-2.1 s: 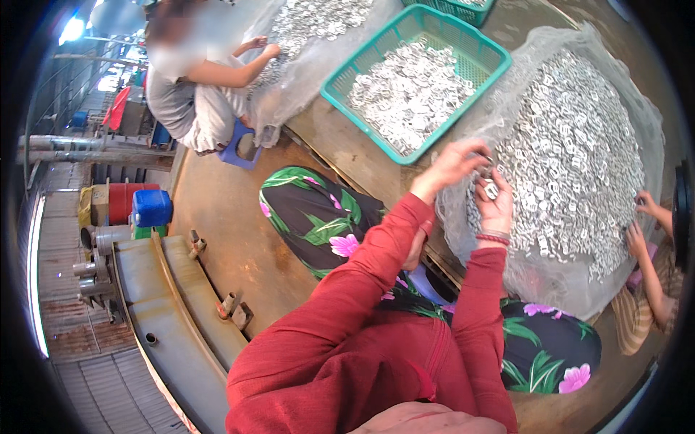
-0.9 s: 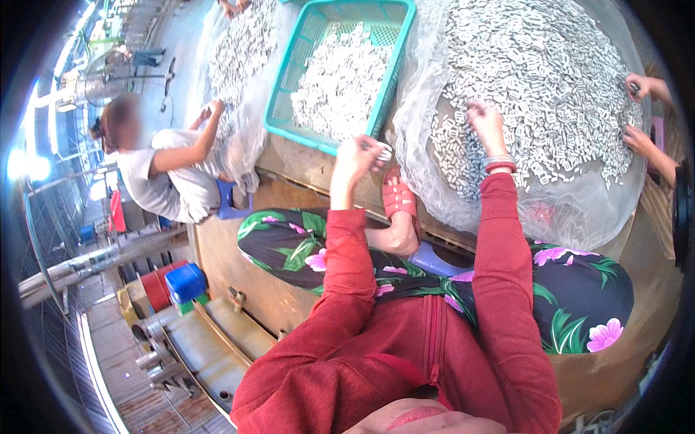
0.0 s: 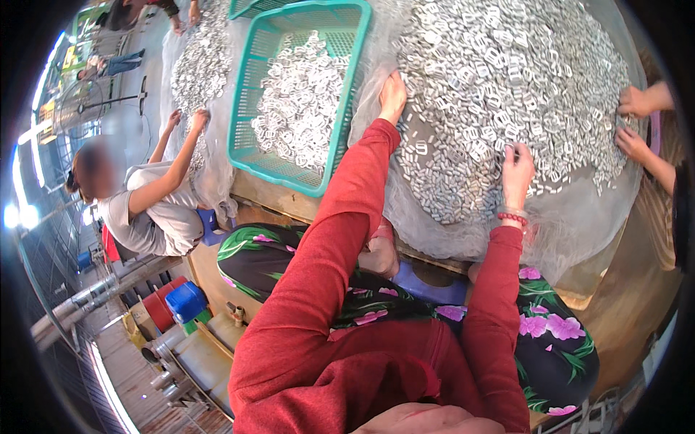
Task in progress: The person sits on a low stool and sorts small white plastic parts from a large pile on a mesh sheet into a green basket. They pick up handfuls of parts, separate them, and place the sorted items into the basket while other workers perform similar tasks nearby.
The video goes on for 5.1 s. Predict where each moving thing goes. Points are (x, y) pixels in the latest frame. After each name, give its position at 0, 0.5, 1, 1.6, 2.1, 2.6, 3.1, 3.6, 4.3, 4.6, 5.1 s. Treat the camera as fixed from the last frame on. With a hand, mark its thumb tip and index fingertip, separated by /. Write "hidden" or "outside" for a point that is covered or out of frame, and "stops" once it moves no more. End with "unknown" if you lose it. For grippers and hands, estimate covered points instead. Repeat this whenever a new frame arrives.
handful of small white buckle parts: hidden hidden hidden (417, 152) (436, 151) (455, 150) (448, 157) (437, 167) (408, 159) (400, 163) (425, 174)
left hand: (397, 67)/(393, 70) (454, 151)/(445, 137) (443, 149)/(442, 149) (421, 136)/(435, 150) (442, 149)/(431, 143) (454, 153)/(451, 144) (441, 151)/(443, 140) (435, 157)/(433, 148) (403, 152)/(413, 140) (405, 144)/(415, 134) (426, 172)/(434, 167)
right hand: (509, 147)/(512, 145) (473, 160)/(484, 150) (489, 166)/(482, 160) (482, 167)/(479, 150) (476, 161)/(471, 154) (470, 151)/(462, 147) (464, 153)/(458, 148) (450, 160)/(443, 155) (452, 159)/(448, 150) (452, 161)/(448, 154) (445, 171)/(440, 163)

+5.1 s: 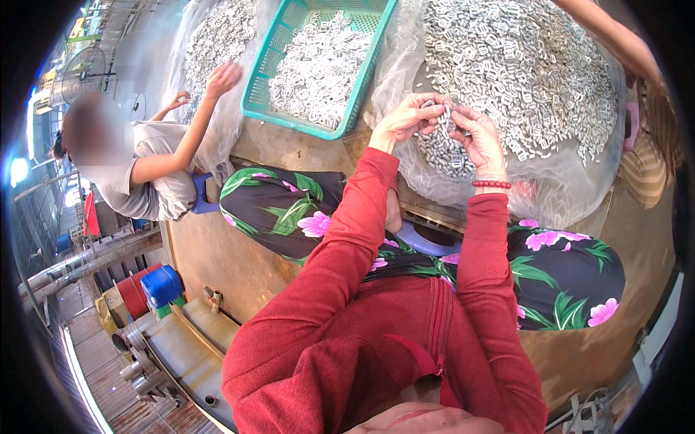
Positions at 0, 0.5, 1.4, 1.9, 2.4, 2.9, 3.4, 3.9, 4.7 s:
handful of small white buckle parts: (441, 114) (413, 101) hidden hidden hidden hidden hidden hidden hidden
left hand: (443, 109)/(448, 108) (404, 86)/(417, 87) (452, 113)/(447, 111) (426, 73)/(424, 64) (379, 82)/(389, 85) (377, 73)/(374, 84) (410, 65)/(408, 71) (386, 72)/(381, 63) (352, 41)/(347, 46)
right hand: (457, 113)/(452, 108) (463, 97)/(456, 90) (464, 128)/(474, 98) (488, 127)/(491, 120) (506, 101)/(496, 101) (492, 105)/(487, 102) (512, 114)/(506, 109) (511, 113)/(504, 109) (506, 92)/(518, 86)

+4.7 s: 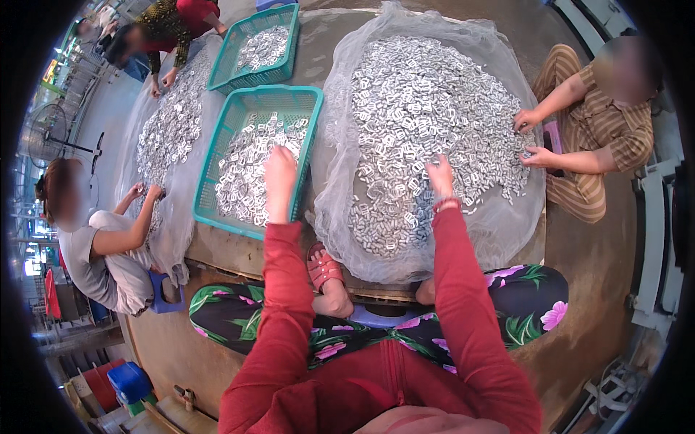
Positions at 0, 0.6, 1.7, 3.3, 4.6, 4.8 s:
handful of small white buckle parts: hidden hidden (409, 207) (437, 212) (434, 211) (429, 210)
left hand: (285, 149)/(282, 153) (389, 190)/(395, 194) (377, 181)/(378, 173) (374, 197)/(385, 188) (379, 210)/(378, 203) (384, 188)/(383, 189)
right hand: (426, 165)/(436, 156) (437, 198)/(445, 192) (410, 199)/(410, 193) (435, 201)/(436, 200) (435, 202)/(432, 191) (427, 217)/(426, 214)

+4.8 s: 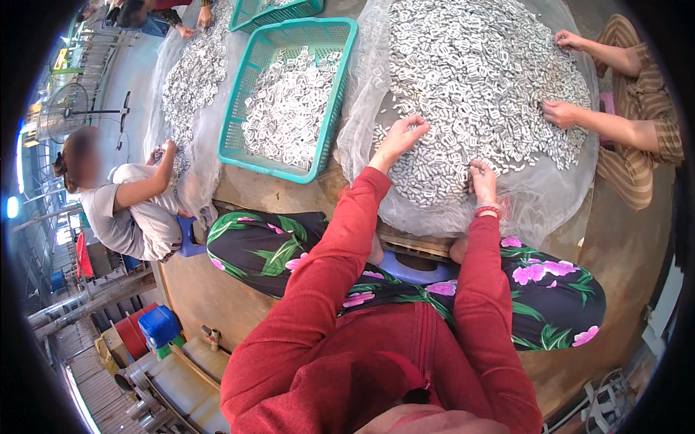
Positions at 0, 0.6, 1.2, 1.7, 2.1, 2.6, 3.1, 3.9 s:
handful of small white buckle parts: (474, 159) (456, 151) (424, 151) hidden hidden hidden hidden hidden
left hand: (425, 129)/(424, 130) (414, 137)/(435, 144) (404, 135)/(425, 136) (299, 84)/(324, 75) (445, 164)/(445, 151) (426, 165)/(428, 175) (429, 175)/(422, 170) (412, 160)/(401, 156)
right hand: (470, 166)/(469, 163) (461, 133)/(455, 115) (431, 124)/(413, 118) (475, 151)/(494, 130) (457, 171)/(464, 163) (449, 159)/(461, 143) (460, 154)/(459, 147) (469, 150)/(463, 144)

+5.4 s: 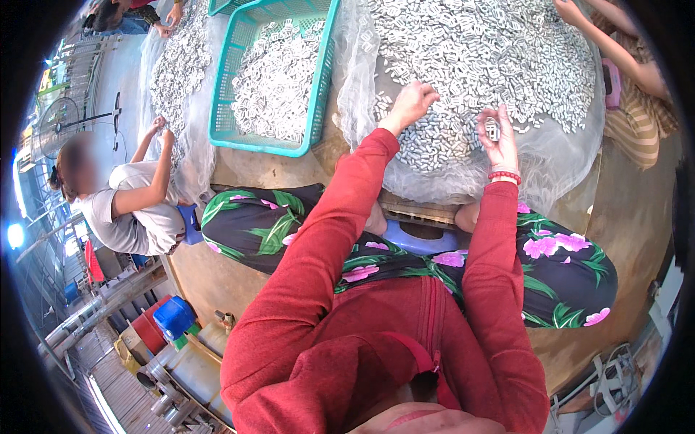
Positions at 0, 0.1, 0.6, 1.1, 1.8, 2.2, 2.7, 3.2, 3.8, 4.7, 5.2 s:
handful of small white buckle parts: (492, 131) (475, 136) (494, 135) (491, 125) (486, 110) (452, 107) (412, 107) (306, 48) hidden hidden hidden
handful of small white buckle parts: hidden hidden hidden hidden hidden hidden hidden hidden hidden (467, 118) (496, 122)
left hand: (437, 97)/(435, 96) (430, 96)/(433, 99) (427, 148)/(427, 141) (432, 108)/(424, 103) (424, 91)/(417, 85) (448, 109)/(434, 93) (400, 87)/(409, 97) (281, 57)/(292, 36) (444, 102)/(447, 93) (435, 89)/(425, 107) (419, 138)/(418, 134)
right hand: (503, 106)/(486, 114) (472, 113)/(466, 118) (502, 119)/(499, 118) (491, 126)/(501, 130) (482, 93)/(477, 86) (456, 109)/(462, 108) (458, 77)/(460, 83) (470, 64)/(477, 49) (464, 125)/(483, 110) (470, 124)/(471, 96) (501, 115)/(497, 93)

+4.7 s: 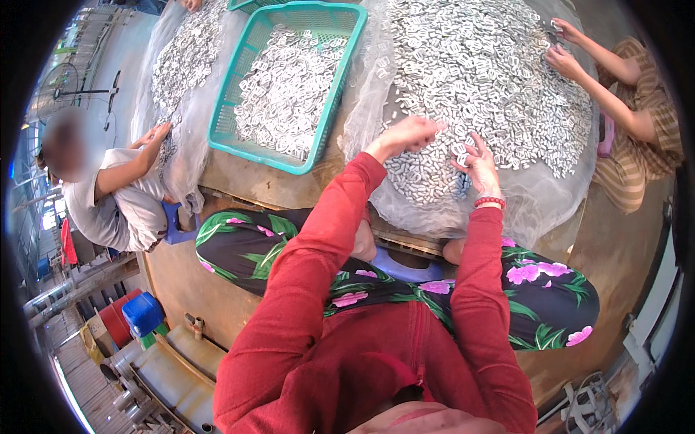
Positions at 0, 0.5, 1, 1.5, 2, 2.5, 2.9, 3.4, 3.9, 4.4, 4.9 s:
handful of small white buckle parts: (465, 155) (493, 162) (496, 162) (499, 163) (495, 156) (491, 149) (474, 143) (455, 136) (428, 139) hidden hidden
small bunch of white buckle parts: hidden hidden hidden (445, 123) (429, 121) (413, 119) (400, 117) (410, 116) (426, 140) hidden hidden
left hand: (442, 126)/(429, 141) (417, 169)/(415, 165) (434, 137)/(430, 125) (458, 108)/(460, 116) (446, 130)/(440, 128) (415, 111)/(403, 106) (408, 99)/(413, 104) (404, 102)/(408, 100) (414, 112)/(438, 118) (250, 96)/(276, 73) (428, 112)/(433, 90)
right hand: (467, 161)/(471, 134) (499, 156)/(497, 134) (458, 172)/(470, 168) (506, 154)/(503, 154) (457, 145)/(467, 146) (500, 143)/(494, 145) (443, 108)/(447, 116) (458, 122)/(458, 126) (426, 123)/(426, 125) (522, 130)/(532, 131) (440, 144)/(444, 122)

